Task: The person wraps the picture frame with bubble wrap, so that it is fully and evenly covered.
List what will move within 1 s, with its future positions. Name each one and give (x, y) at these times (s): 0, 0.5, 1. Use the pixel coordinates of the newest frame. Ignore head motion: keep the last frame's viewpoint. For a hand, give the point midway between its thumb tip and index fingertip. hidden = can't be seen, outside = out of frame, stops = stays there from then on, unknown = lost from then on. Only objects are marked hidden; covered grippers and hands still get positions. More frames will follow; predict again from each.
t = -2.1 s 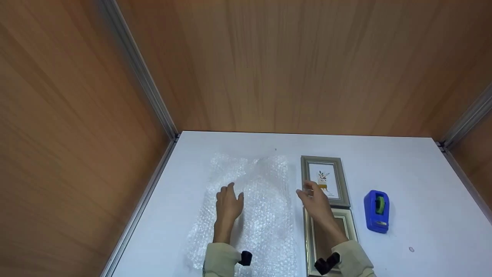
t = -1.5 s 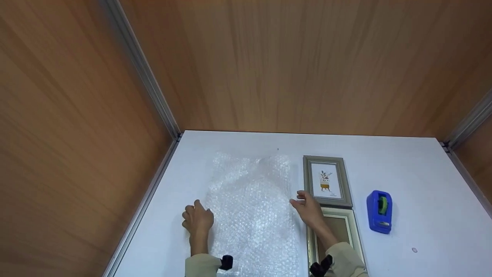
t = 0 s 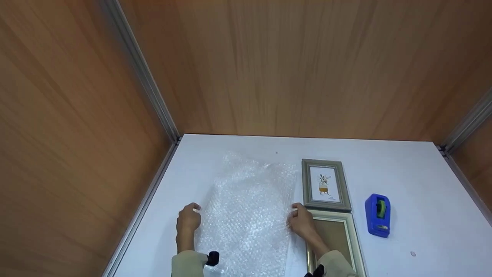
left hand: (194, 212) (193, 207) (209, 196)
right hand: (287, 212) (289, 211) (301, 202)

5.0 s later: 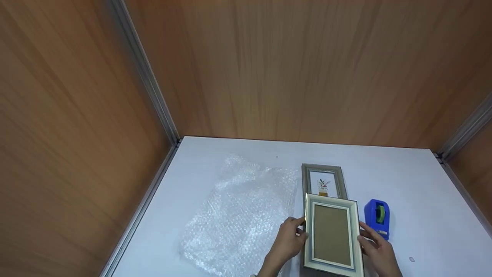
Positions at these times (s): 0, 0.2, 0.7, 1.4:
empty cream picture frame: (332, 235) (329, 231) (321, 220) (293, 204)
left hand: (304, 226) (301, 222) (291, 213) (265, 199)
right hand: (354, 228) (352, 223) (343, 215) (316, 201)

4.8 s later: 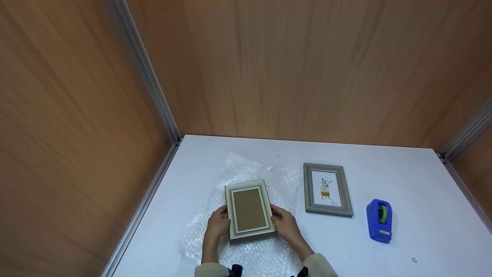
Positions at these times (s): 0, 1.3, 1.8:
right hand: (267, 210) (270, 205) (295, 189)

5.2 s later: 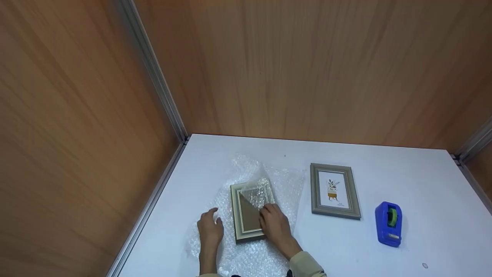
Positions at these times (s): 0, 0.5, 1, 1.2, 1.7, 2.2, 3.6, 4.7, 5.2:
left hand: (214, 214) (190, 224) (189, 229) (193, 229) (204, 221) (220, 211) (253, 215) (254, 222) (261, 220)

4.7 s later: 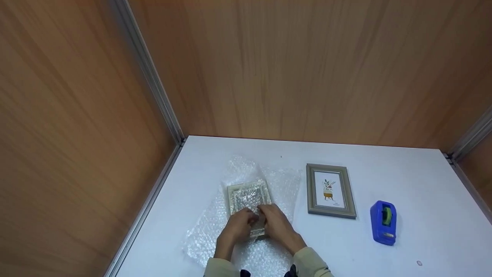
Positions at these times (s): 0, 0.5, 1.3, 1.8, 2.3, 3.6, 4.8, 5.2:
left hand: (251, 222) (257, 220) (257, 224) (256, 226) (256, 227) (255, 227) (249, 200) (252, 203)
right hand: (259, 214) (258, 215) (260, 213) (267, 227) (272, 258) (274, 268) (263, 213) (262, 207)

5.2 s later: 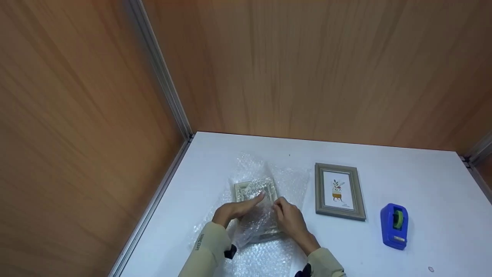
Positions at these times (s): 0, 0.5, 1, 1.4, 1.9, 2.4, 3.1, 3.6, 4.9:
left hand: (259, 201) (258, 210) (257, 211) (258, 213) (249, 212) (236, 226) (233, 221) (232, 223) (237, 209)
right hand: (270, 206) (271, 205) (268, 204) (263, 214) (263, 215) (264, 214) (264, 214) (263, 215) (256, 215)

